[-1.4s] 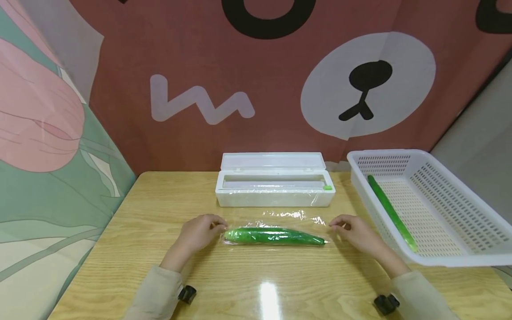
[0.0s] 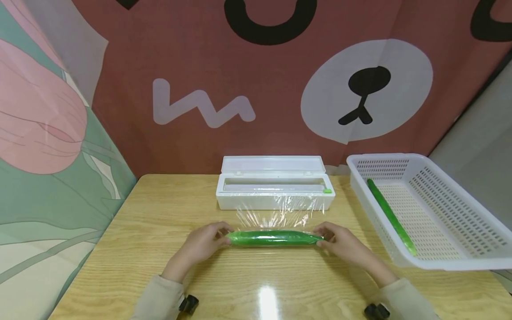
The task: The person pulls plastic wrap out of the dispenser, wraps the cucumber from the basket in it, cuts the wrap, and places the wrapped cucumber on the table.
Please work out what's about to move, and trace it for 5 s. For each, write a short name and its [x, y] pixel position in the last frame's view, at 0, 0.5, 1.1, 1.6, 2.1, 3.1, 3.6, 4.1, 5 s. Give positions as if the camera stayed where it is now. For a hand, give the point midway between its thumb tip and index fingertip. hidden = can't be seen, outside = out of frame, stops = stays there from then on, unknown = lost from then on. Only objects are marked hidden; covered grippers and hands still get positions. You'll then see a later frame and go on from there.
green cucumber: [275, 237] [275, 234] [274, 231] [276, 229] [275, 223] [276, 219] [277, 225] stops
clear plastic wrap sheet: [275, 224] [275, 221] [274, 217] [276, 218] [275, 214] [276, 212] [279, 216] stops
left hand: [234, 237] [233, 232] [233, 227] [233, 230] [232, 220] [232, 217] [231, 216] [246, 212] [285, 198]
right hand: [317, 239] [318, 232] [316, 227] [318, 226] [318, 218] [316, 214] [327, 206] [336, 192] [328, 191]

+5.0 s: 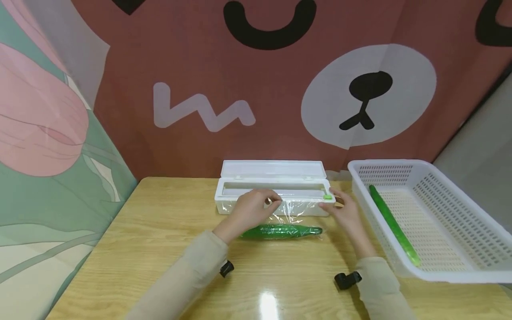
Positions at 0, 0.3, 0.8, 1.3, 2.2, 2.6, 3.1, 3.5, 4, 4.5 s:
small green cutter slider: [328, 196] [328, 196] [328, 196] [328, 195] [327, 197] [326, 197] [327, 197] [327, 197] [325, 198] [312, 197]
left hand: [284, 203] [302, 198] [325, 196] [336, 196] [333, 198] [332, 198] [331, 198] [330, 198] [327, 198] [316, 198]

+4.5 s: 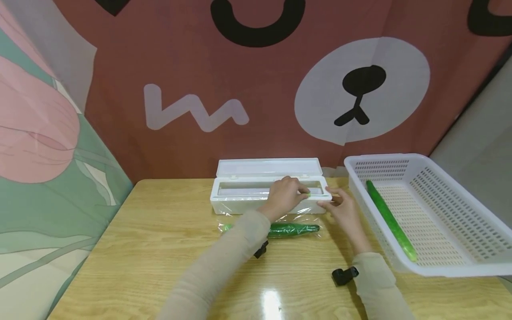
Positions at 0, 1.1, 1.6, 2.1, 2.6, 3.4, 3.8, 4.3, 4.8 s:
small green cutter slider: [308, 195] [287, 194] [280, 194] [276, 195] [275, 195] [273, 195] stops
left hand: [312, 195] [292, 196] [284, 196] [280, 196] [279, 196] [277, 196] stops

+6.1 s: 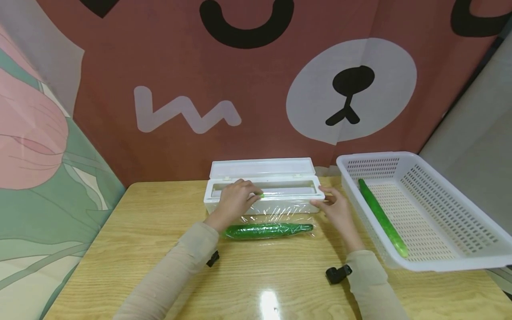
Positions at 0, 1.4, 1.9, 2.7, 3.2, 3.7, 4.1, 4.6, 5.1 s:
small green cutter slider: [261, 196] [233, 196] [230, 197] [216, 197] [215, 198] [213, 198] [209, 199] stops
left hand: [264, 196] [236, 198] [232, 198] [220, 199] [218, 199] [215, 199] [211, 199] [216, 202] [217, 204]

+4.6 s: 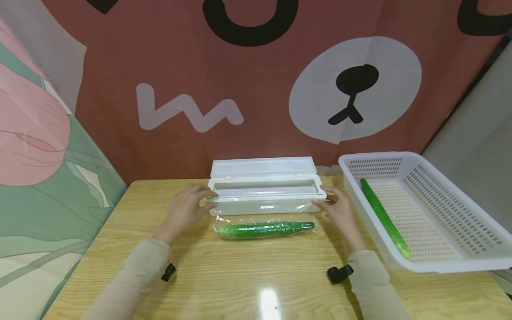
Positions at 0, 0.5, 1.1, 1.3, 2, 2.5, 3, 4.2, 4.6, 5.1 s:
clear plastic wrap sheet: [266, 221] [266, 221] [267, 223] [266, 223] [266, 229] [267, 232] [267, 232] [265, 231] stops
left hand: [218, 201] [219, 203] [219, 211] [219, 213] [217, 229] [219, 241] [220, 247] [228, 231] stops
right hand: [320, 194] [320, 194] [325, 202] [321, 208] [324, 227] [324, 233] [321, 234] [308, 225] stops

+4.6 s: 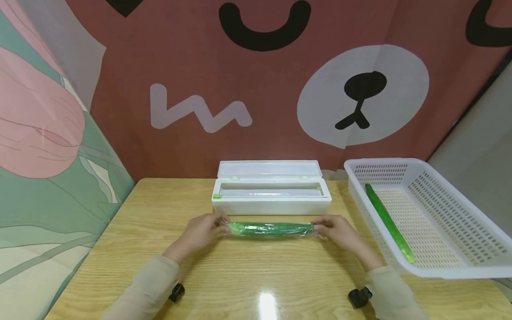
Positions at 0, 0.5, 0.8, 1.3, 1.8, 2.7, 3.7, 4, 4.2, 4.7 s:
green cucumber: [270, 229] [270, 228] [271, 231] [272, 229] [272, 229] [271, 226] [257, 227] [240, 223] [230, 223] [200, 223]
clear plastic wrap sheet: [270, 229] [270, 228] [271, 231] [272, 229] [272, 229] [271, 226] [257, 227] [240, 223] [230, 223] [200, 223]
left hand: [232, 228] [232, 230] [231, 230] [232, 231] [232, 231] [231, 228] [216, 227] [198, 224] [187, 223] [153, 219]
right hand: [315, 225] [314, 224] [315, 225] [315, 229] [317, 231] [317, 228] [304, 228] [288, 224] [279, 223] [250, 226]

